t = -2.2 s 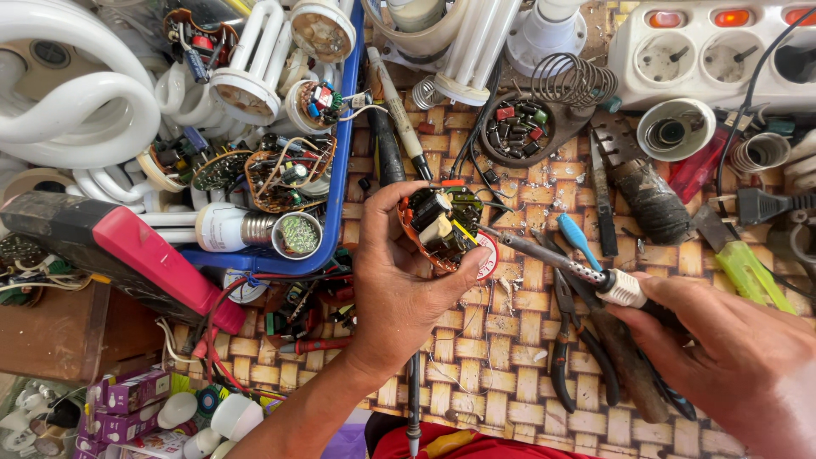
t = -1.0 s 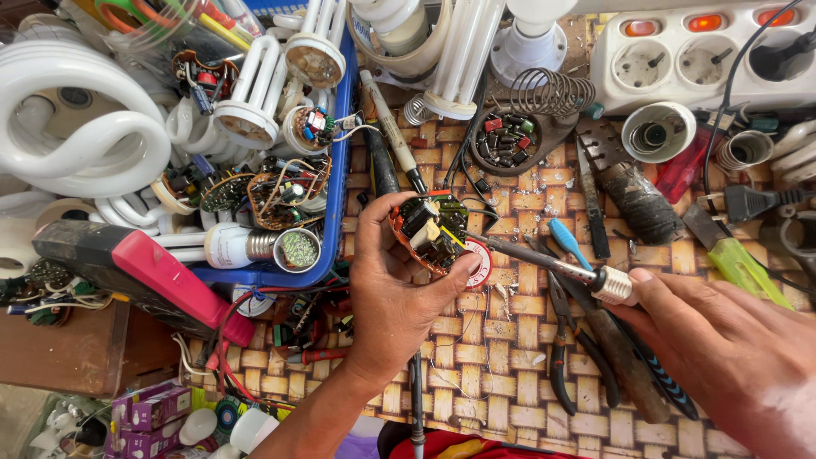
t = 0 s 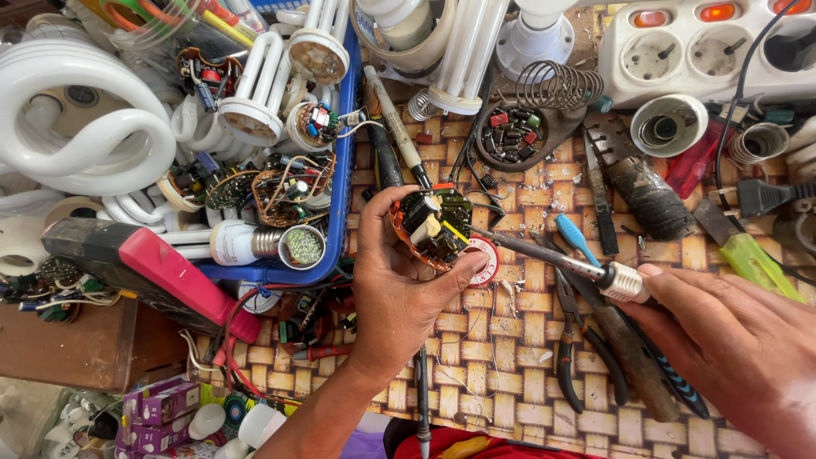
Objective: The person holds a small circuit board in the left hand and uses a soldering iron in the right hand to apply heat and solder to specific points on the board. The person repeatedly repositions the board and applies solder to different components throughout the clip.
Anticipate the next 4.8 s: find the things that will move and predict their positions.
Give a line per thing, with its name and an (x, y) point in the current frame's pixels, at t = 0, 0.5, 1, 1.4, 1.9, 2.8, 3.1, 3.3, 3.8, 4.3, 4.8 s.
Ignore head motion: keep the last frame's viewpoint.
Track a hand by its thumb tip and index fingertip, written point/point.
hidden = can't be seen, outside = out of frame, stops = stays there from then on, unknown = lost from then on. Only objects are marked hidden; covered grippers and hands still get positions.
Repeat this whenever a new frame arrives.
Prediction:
round circuit board: (432, 227) (432, 228) (433, 228) (431, 225) (433, 225) (415, 234) (413, 245) (417, 252) (417, 259) (437, 262) (439, 259)
soldering iron with white collar: (621, 283) (618, 286) (620, 286) (624, 282) (620, 282) (574, 237) (517, 235) (513, 236) (522, 238) (535, 244) (533, 245)
left hand: (481, 260)/(417, 199) (486, 265)/(416, 204) (487, 261)/(419, 201) (487, 261)/(417, 200) (488, 262)/(420, 199) (453, 267)/(412, 206) (449, 273)/(421, 217) (441, 282)/(433, 232) (431, 288)/(445, 245) (487, 281)/(426, 224) (485, 272)/(416, 217)
right hand: (626, 301)/(648, 277) (625, 307)/(641, 273) (628, 304)/(641, 275) (629, 301)/(649, 273) (627, 304)/(645, 271) (543, 283)/(553, 287) (478, 291)/(495, 282) (481, 289)/(497, 285) (494, 280)/(506, 279) (498, 282)/(505, 278) (501, 287)/(502, 279)

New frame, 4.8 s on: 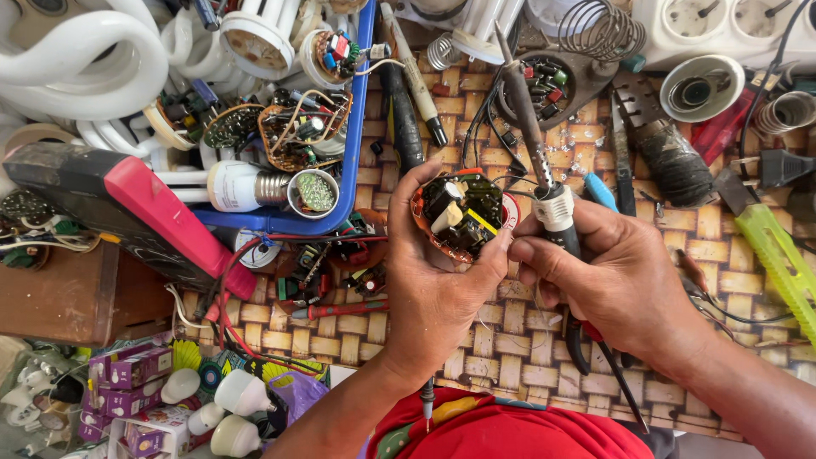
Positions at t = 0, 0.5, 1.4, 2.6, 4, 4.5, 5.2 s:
round circuit board: (459, 214) (461, 217) (462, 223) (462, 220) (466, 226) stops
soldering iron with white collar: (553, 207) (552, 210) (543, 224) stops
left hand: (508, 230)/(437, 168) (509, 230)/(439, 168) (499, 251)/(449, 179) (499, 251)/(447, 176) (501, 251)/(446, 182) (498, 253)/(446, 179) (498, 255)/(449, 186)
right hand: (517, 248)/(516, 241) (518, 251)/(515, 241) (510, 262)/(517, 268) (513, 262)/(514, 264) stops

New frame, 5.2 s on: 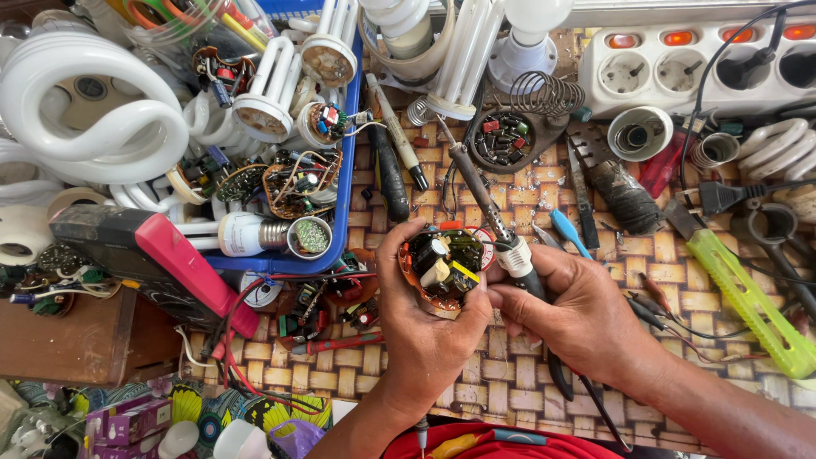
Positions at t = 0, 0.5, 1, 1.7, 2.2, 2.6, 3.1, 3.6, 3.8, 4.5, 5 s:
round circuit board: (441, 265) (429, 259) (419, 256) (450, 267) (517, 269) (479, 280) (472, 275) (468, 284) (470, 289) (477, 282) (479, 282)
soldering iron with white collar: (514, 256) (518, 255) (616, 234) (591, 221) (580, 222) stops
left hand: (473, 286)/(425, 226) (463, 284)/(416, 224) (455, 279)/(410, 226) (479, 301)/(435, 223) (546, 307)/(511, 222) (515, 309)/(474, 246) (518, 310)/(467, 237) (517, 320)/(459, 242) (522, 328)/(462, 243) (511, 325)/(475, 235) (509, 321)/(479, 238)
right hand: (487, 294)/(488, 289) (494, 295)/(489, 288) (606, 254)/(630, 225) (575, 298)/(581, 285) (684, 231)/(685, 224) (694, 235)/(701, 246) (544, 300)/(547, 280) (514, 284)/(527, 274) (522, 284)/(531, 272) (526, 281)/(531, 270) (539, 288)/(536, 277)

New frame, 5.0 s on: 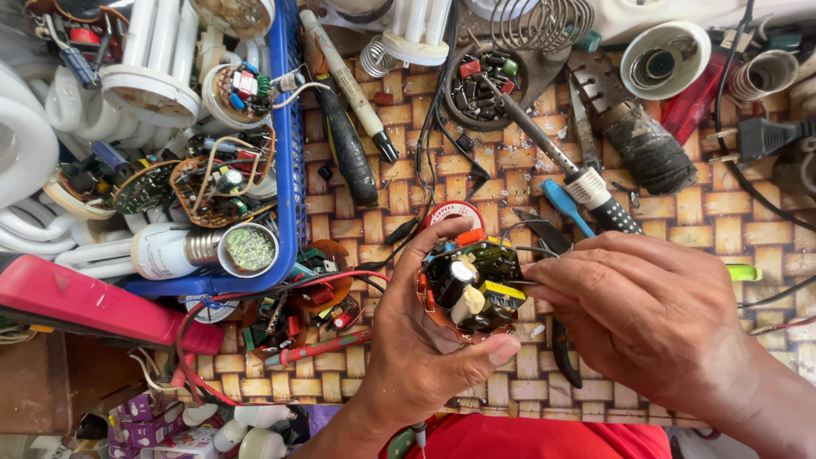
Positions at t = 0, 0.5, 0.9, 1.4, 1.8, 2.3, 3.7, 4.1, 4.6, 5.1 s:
left hand: (509, 340)/(466, 226) (511, 342)/(469, 235) (514, 340)/(469, 233) (513, 346)/(474, 236) (511, 344)/(476, 238) (513, 339)/(472, 234) (513, 334)/(476, 230) (516, 335)/(477, 230) (511, 337)/(476, 232) (517, 340)/(487, 243)

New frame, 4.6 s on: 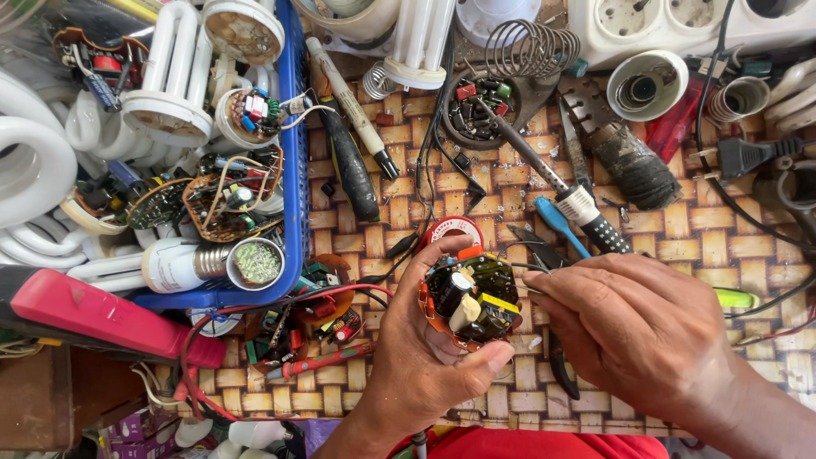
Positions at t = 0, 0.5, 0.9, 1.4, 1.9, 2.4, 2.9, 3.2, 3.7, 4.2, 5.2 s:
left hand: (506, 346)/(472, 245) (513, 349)/(483, 256) (514, 346)/(481, 253) (512, 346)/(481, 259) (517, 348)/(484, 258) (506, 344)/(484, 266) (512, 345)/(475, 249) (506, 347)/(481, 262) (513, 347)/(479, 259) (511, 346)/(475, 256) (493, 337)/(462, 242)
right hand: (539, 299)/(537, 282) (536, 303)/(531, 282) (539, 297)/(539, 283) (534, 301)/(537, 290) (539, 306)/(534, 288) (537, 298)/(537, 287) (534, 291)/(533, 277) (532, 301)/(531, 285) (533, 302)/(531, 283) (543, 302)/(531, 281) (613, 231)/(598, 224)

